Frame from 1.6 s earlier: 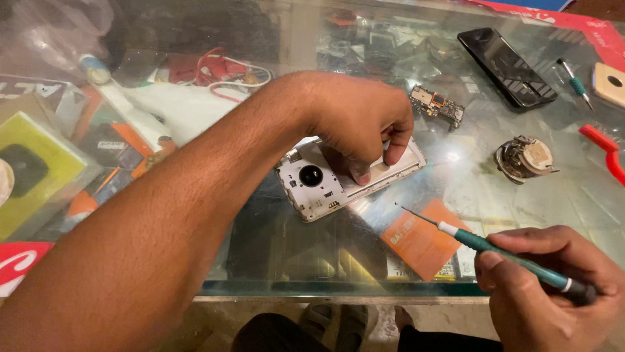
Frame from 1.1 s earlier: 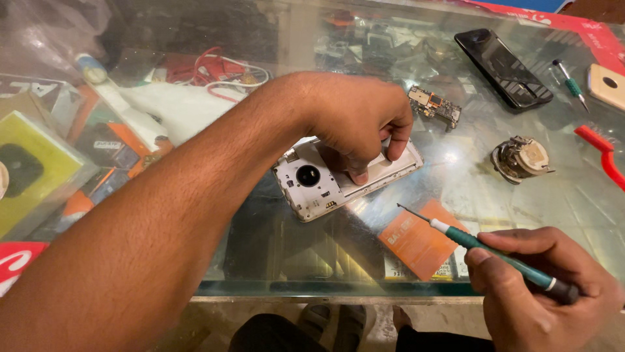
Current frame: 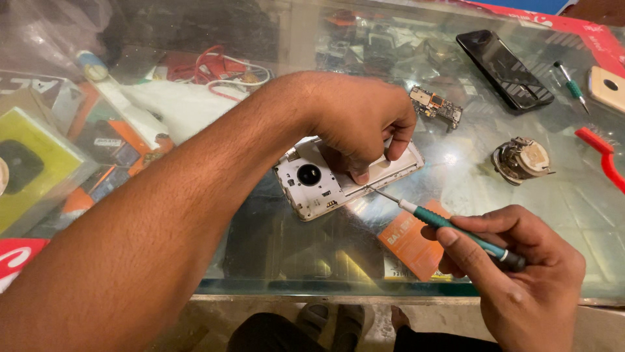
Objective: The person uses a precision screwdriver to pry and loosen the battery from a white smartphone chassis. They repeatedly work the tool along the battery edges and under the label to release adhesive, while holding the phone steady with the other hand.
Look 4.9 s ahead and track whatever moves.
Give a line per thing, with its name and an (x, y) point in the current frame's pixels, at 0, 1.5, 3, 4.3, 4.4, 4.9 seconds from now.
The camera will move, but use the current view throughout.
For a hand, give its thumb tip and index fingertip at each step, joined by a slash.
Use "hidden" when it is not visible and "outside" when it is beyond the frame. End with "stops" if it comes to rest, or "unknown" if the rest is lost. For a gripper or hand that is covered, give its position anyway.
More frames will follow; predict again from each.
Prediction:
green-handled precision screwdriver: (449, 227) (448, 229) (450, 232) (435, 132) stops
right hand: (451, 234)/(459, 227) (449, 240)/(460, 236) (449, 243)/(462, 235) (423, 150)/(499, 80) (417, 152)/(490, 83) (418, 148)/(493, 81)

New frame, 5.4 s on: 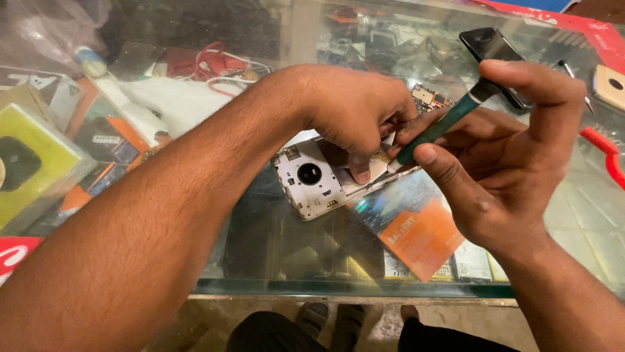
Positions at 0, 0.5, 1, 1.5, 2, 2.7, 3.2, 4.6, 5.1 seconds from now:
green-handled precision screwdriver: (436, 130) (436, 129) (436, 129) (427, 135) (422, 138) (420, 138) (421, 137) (422, 137) (473, 124)
left hand: (362, 182)/(386, 158) (361, 182)/(387, 160) (362, 184)/(389, 159) (359, 181)/(381, 154) (358, 180)/(373, 152) (358, 181)/(370, 152) (358, 181)/(371, 149) (360, 184)/(372, 152) (357, 178)/(370, 147)
right hand: (420, 149)/(497, 80) (420, 146)/(496, 73) (423, 145)/(495, 81) (447, 130)/(475, 68) (445, 131)/(465, 77) (444, 132)/(462, 78) (444, 131)/(464, 77) (446, 133)/(468, 75) (497, 126)/(547, 80)

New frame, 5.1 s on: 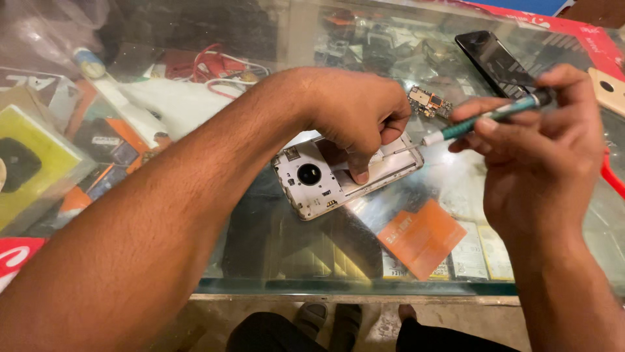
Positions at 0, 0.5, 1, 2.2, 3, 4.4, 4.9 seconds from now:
green-handled precision screwdriver: (469, 125) (466, 217) (455, 220) (450, 221) (466, 222) stops
left hand: (356, 179)/(369, 148) (361, 178)/(374, 147) (363, 178)/(377, 144) (362, 185)/(374, 151) (358, 179)/(375, 158) stops
right hand: (493, 128)/(541, 82) (480, 218)/(504, 217) (468, 227)/(494, 232) (467, 233)/(490, 235) (479, 230)/(512, 231) stops

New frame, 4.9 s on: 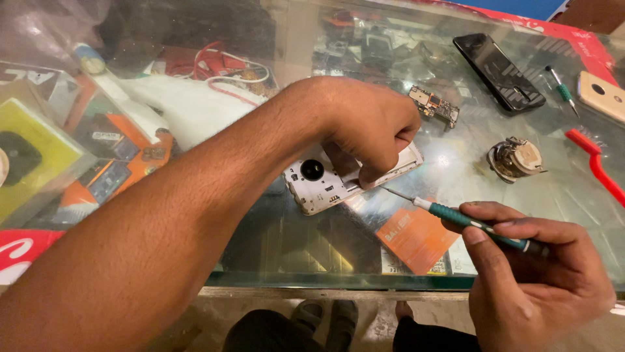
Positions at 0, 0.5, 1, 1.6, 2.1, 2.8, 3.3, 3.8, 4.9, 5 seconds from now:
green-handled precision screwdriver: (463, 219) (464, 219) (464, 219) (481, 157) (463, 154) (456, 156) stops
left hand: (365, 184)/(378, 158) (361, 186)/(375, 155) (362, 183)/(378, 152) (365, 176)/(385, 148) (363, 175)/(380, 153) (365, 173)/(382, 154) (369, 167)/(381, 154) (367, 173)/(381, 154) (371, 179)/(383, 160) (364, 181)/(381, 160)
right hand: (476, 227)/(507, 227) (476, 223)/(506, 230) (478, 224)/(513, 229) (495, 161)/(579, 132) (470, 159)/(540, 132) (462, 157)/(528, 128) (463, 159)/(531, 132) (466, 166)/(532, 136) (459, 165)/(532, 135) (458, 165)/(528, 136)

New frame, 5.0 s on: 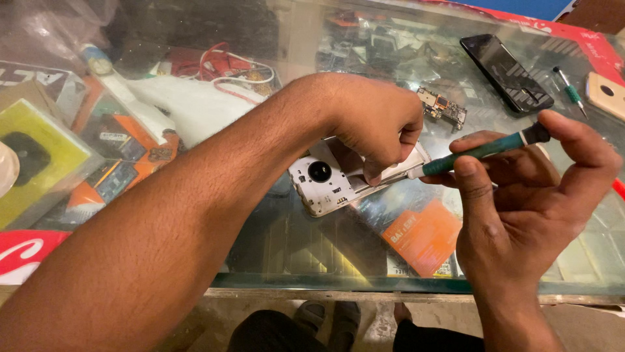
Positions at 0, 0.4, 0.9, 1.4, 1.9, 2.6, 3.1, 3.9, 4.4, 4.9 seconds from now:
green-handled precision screwdriver: (462, 158) (458, 153) (445, 134) (436, 136) (431, 135) (443, 128) (424, 129) (402, 140) (416, 138) (428, 130)
left hand: (369, 182)/(386, 160) (379, 174)/(384, 163) (372, 181)/(386, 163) (372, 183)/(396, 164) (368, 177)/(383, 157) (356, 176)/(369, 135) (353, 175)/(355, 133) (349, 168)/(360, 137) (350, 170)/(356, 138) (360, 173)/(380, 112)
right hand: (465, 166)/(536, 137) (442, 161)/(524, 127) (412, 157)/(503, 90) (413, 166)/(498, 89) (403, 168)/(482, 94) (399, 156)/(494, 82) (386, 156)/(464, 80) (386, 168)/(442, 92) (394, 171)/(449, 102) (384, 154)/(477, 71)

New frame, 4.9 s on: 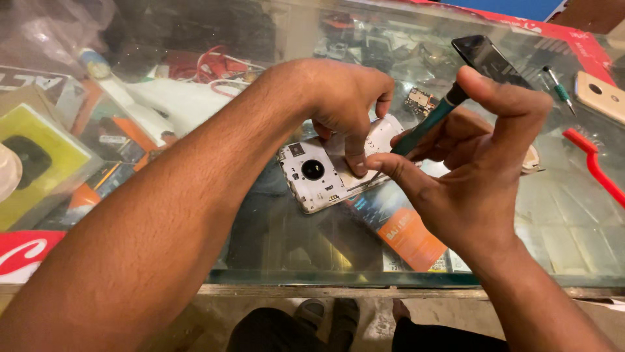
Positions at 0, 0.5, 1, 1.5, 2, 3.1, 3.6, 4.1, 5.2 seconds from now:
green-handled precision screwdriver: (421, 130) (422, 131) (420, 130) (409, 138) (413, 142) (419, 140) (414, 137) (528, 186) (543, 205)
white smartphone chassis: (347, 162) (345, 164) (346, 163) (346, 164) (346, 163) (347, 163) (346, 163) (348, 166) (365, 227)
left hand: (356, 173)/(375, 113) (358, 176)/(373, 113) (354, 175)/(374, 112) (356, 176)/(376, 113) (355, 176)/(376, 114) (354, 172)/(376, 112) (356, 175)/(375, 113) (364, 145)/(370, 119) (392, 166)/(394, 172)
right hand: (379, 154)/(467, 73) (389, 160)/(473, 83) (387, 163)/(468, 85) (377, 172)/(450, 89) (391, 168)/(454, 104) (397, 166)/(455, 91) (382, 164)/(458, 95) (479, 183)/(496, 175) (535, 212)/(533, 202)

